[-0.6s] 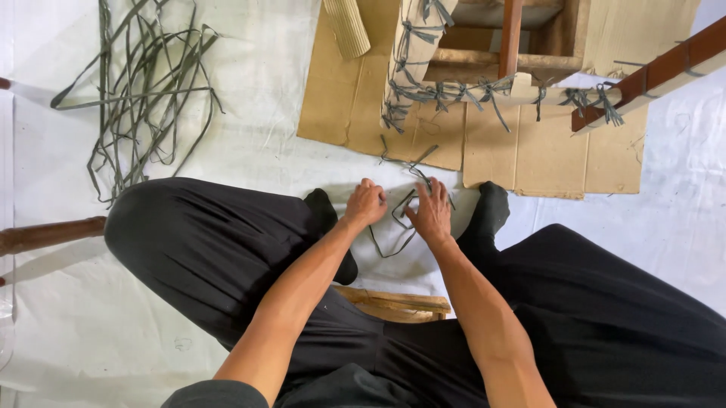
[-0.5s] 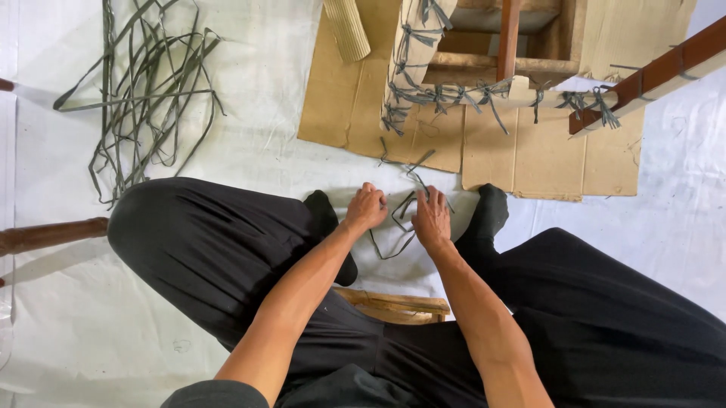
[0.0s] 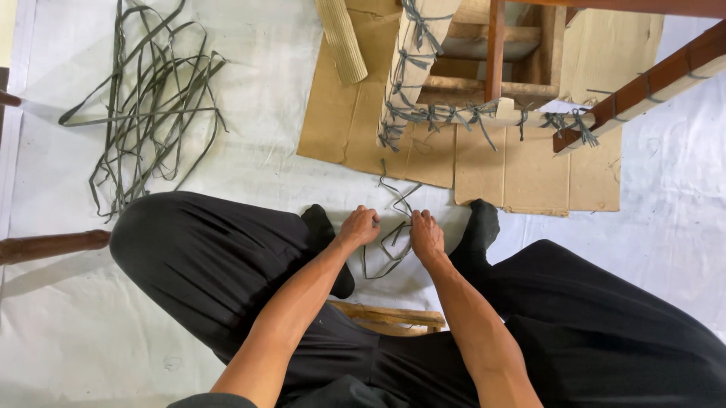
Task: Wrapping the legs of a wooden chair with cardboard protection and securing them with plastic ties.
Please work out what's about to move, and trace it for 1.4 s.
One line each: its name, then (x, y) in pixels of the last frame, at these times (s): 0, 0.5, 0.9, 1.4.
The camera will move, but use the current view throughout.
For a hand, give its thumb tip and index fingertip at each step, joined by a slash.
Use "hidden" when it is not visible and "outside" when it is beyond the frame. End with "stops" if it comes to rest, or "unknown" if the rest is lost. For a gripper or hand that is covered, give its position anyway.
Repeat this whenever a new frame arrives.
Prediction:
right hand: (416, 227)/(414, 223) (413, 221)/(414, 218) (424, 215)/(424, 213) (450, 197)/(454, 191)

